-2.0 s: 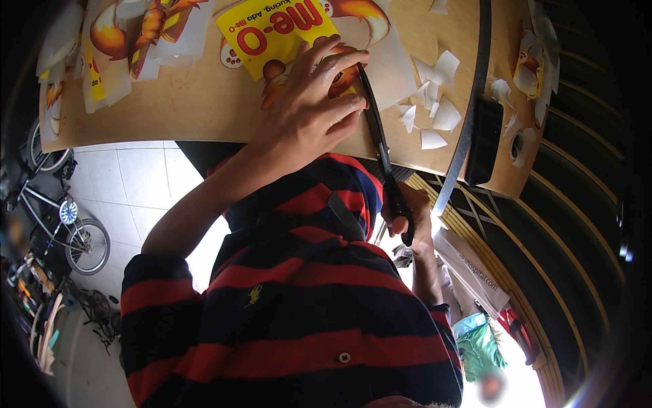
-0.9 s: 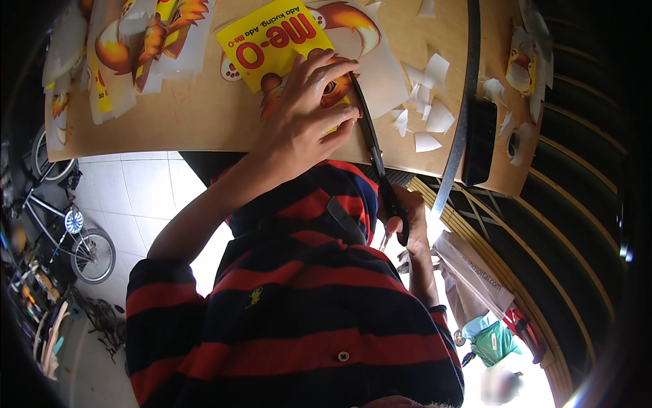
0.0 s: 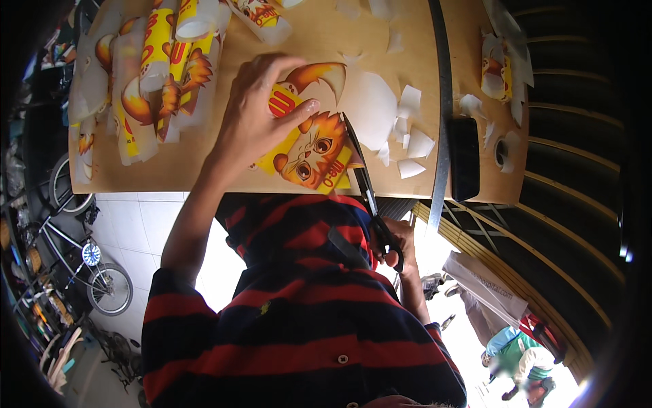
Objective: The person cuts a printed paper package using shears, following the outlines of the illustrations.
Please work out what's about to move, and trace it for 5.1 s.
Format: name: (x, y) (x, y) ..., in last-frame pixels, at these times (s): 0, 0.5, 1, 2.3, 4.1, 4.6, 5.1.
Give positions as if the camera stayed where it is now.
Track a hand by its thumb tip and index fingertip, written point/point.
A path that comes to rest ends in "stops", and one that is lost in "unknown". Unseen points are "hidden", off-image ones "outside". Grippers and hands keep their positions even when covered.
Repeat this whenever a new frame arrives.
large black shears: (369, 196) (376, 206) (380, 218) (373, 221) hidden hidden hidden
yellow Me-O cat printed sheet: (311, 124) (303, 152) (305, 156) (299, 150) (366, 164) (369, 147) (338, 144)
left hand: (312, 100)/(303, 59) (284, 134)/(276, 104) (276, 142)/(274, 95) (289, 136)/(287, 83) (339, 190)/(324, 118) (341, 180)/(318, 116) (308, 149)/(297, 86)
right hand: (395, 265)/(378, 245) (409, 288)/(384, 253) (416, 303)/(392, 257) (412, 301)/(389, 259) unknown

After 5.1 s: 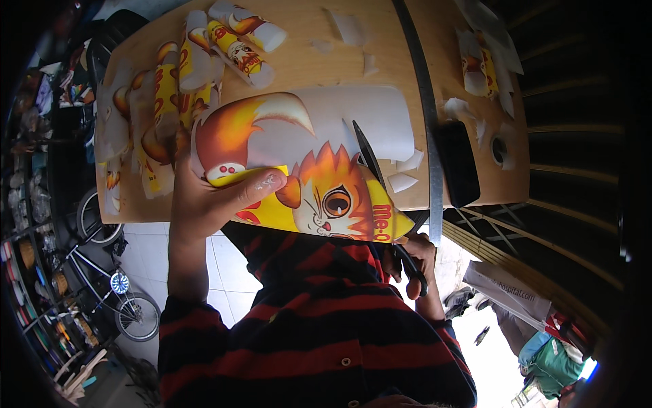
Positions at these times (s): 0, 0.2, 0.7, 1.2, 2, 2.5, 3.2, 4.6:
large black shears: hidden (386, 223) (392, 229) (384, 213) (378, 215) (382, 214) (377, 203) (388, 191)
yellow Me-O cat printed sheet: (301, 168) (285, 172) (284, 161) (291, 140) (302, 135) (305, 139) (294, 121) (293, 121)
left hand: (275, 175)/(263, 127) (253, 180)/(244, 121) (246, 165)/(242, 104) (268, 142)/(270, 100) (276, 141)/(264, 93) (276, 149)/(273, 90) (288, 88)/(301, 72) (251, 143)/(230, 106)

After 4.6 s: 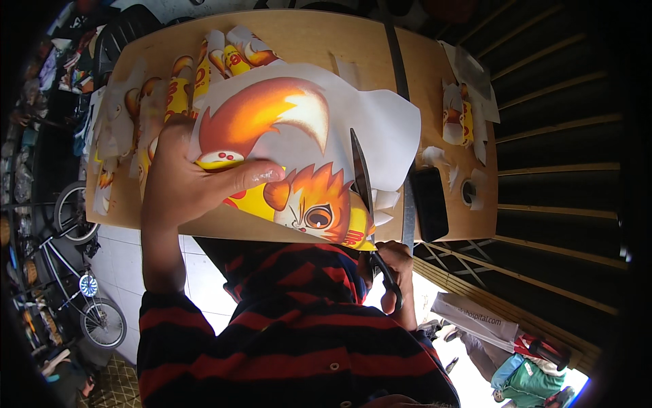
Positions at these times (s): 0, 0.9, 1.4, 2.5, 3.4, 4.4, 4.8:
large black shears: (370, 224) (358, 241) (360, 207) (355, 224) (352, 222) (351, 226) (351, 228)
yellow Me-O cat printed sheet: (301, 158) (286, 154) (337, 112) (297, 97) (285, 97) (296, 100) (295, 105)
left hand: (275, 173)/(261, 138) (261, 164)/(270, 92) (297, 208)/(298, 203) (304, 161)/(303, 119) (297, 155)/(299, 113) (316, 153)/(298, 113) (313, 159)/(302, 121)
right hand: (383, 325)/(365, 273) (393, 322)/(369, 278) (388, 273)/(357, 250) (360, 316)/(351, 265) (366, 317)/(354, 264) (367, 326)/(352, 272) (367, 324)/(353, 272)

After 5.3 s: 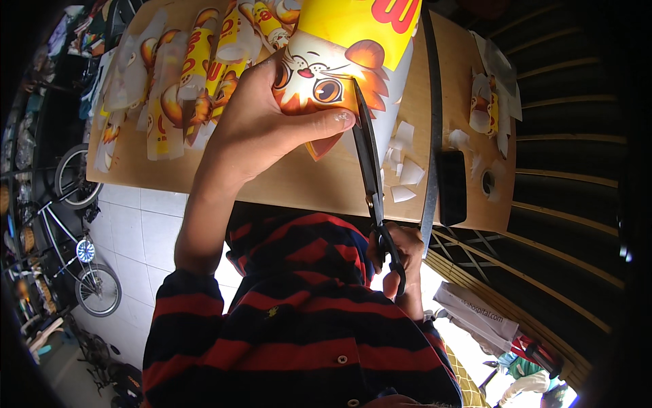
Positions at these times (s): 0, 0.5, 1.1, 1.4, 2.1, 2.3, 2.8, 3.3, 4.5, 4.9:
large black shears: (375, 200) (378, 202) (378, 200) (378, 198) (379, 191) (378, 198) (384, 203) (384, 204) (402, 198) (402, 196)
yellow Me-O cat printed sheet: (346, 63) (348, 68) (352, 67) (354, 67) (339, 72) (334, 82) (338, 81) (344, 94) (350, 99) (365, 122)
left hand: (351, 121)/(341, 76) (357, 129)/(341, 81) (352, 128)/(342, 80) (359, 128)/(350, 79) (365, 127)/(360, 86) (365, 136)/(358, 94) (373, 140)/(363, 82) (367, 146)/(358, 94) (372, 163)/(366, 89) (363, 193)/(364, 149)
right hand: (387, 306)/(375, 248) (395, 303)/(378, 249) (392, 297)/(382, 245) (392, 292)/(382, 244) (386, 286)/(378, 237) (378, 292)/(375, 240) (393, 295)/(377, 247) (395, 301)/(379, 250) (409, 294)/(384, 246) (400, 298)/(379, 246)

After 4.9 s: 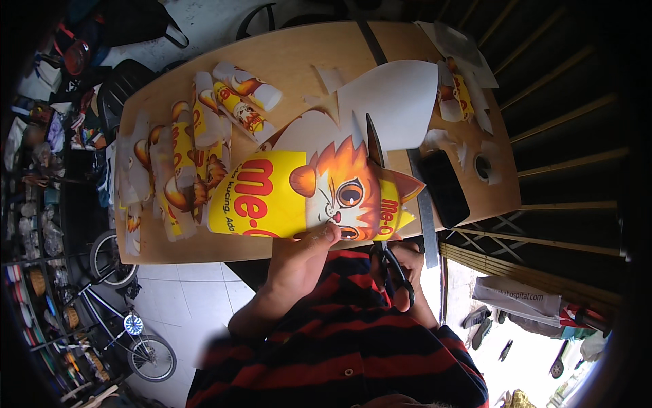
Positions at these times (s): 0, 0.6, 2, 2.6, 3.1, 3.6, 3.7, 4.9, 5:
large black shears: (383, 219) (379, 220) (381, 244) (377, 244) (376, 222) (371, 217) (374, 213) (367, 223) (365, 224)
yellow Me-O cat printed sheet: (316, 171) (311, 177) (256, 165) (257, 168) (266, 175) (264, 155) (270, 146) (264, 151) (263, 150)
left hand: (328, 235)/(320, 196) (327, 238)/(317, 198) (235, 208)/(239, 158) (241, 204)/(243, 155) (257, 249)/(271, 159) (292, 176)/(284, 138) (304, 176)/(300, 137) (290, 176)/(291, 139) (289, 176)/(290, 139)
right hand: (401, 315)/(378, 270) (392, 311)/(383, 270) (421, 326)/(393, 278) (415, 323)/(389, 279) (405, 304)/(385, 266) (394, 312)/(382, 261) (395, 305)/(380, 262) (397, 309)/(358, 251) (393, 310)/(358, 251)

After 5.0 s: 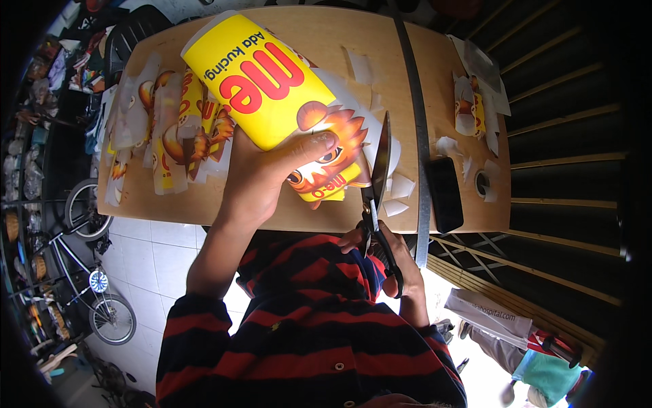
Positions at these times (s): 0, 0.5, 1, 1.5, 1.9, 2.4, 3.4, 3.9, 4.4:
large black shears: (373, 210) (363, 213) (363, 218) (358, 226) (383, 243) (369, 233) (370, 226) (376, 225) (377, 225)
yellow Me-O cat printed sheet: (293, 110) (293, 113) (290, 132) (277, 129) (255, 111) (278, 121) (310, 128) stops
left hand: (318, 141)/(322, 107) (330, 131)/(320, 106) (310, 146)/(305, 124) (294, 149)/(297, 123) (270, 124)/(273, 100) (289, 140)/(297, 112) (329, 149)/(325, 118) (331, 151)/(321, 116) (335, 153)/(322, 117)
right hand: (392, 300)/(357, 237) (405, 283)/(349, 255) (374, 312)/(347, 230) (380, 307)/(349, 235) (419, 308)/(384, 278) (409, 298)/(377, 273) (403, 308)/(376, 268) (404, 312)/(373, 267) (398, 314)/(371, 264)

